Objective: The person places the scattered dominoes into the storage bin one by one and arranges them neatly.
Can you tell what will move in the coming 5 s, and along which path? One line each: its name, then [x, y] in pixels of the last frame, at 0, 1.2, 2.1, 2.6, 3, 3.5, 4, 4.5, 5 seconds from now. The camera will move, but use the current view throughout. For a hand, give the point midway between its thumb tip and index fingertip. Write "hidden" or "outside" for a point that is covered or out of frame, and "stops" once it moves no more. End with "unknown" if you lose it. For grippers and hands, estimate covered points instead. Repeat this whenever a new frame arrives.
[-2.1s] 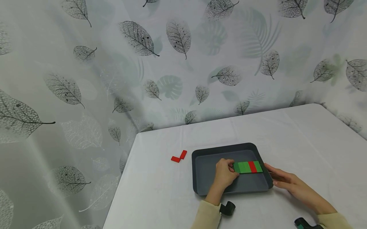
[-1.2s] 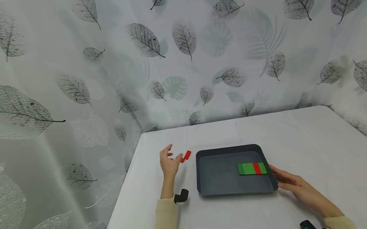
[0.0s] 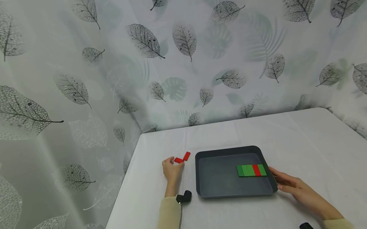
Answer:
red domino: [178, 160] [178, 153] [224, 158] [231, 167] [234, 170] stops
left hand: [180, 161] [179, 153] [225, 159] [232, 167] [235, 170] [236, 171] [236, 171] [237, 172] [219, 151]

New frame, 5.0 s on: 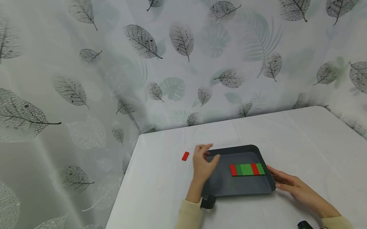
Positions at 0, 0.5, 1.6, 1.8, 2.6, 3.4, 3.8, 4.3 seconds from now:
red domino: [185, 156] [185, 156] [187, 157] [187, 156] [187, 156] [186, 152] [202, 154] [219, 161]
left hand: [217, 150] [181, 153] [188, 157] [188, 157] [188, 158] [188, 152] [203, 154] [220, 163]

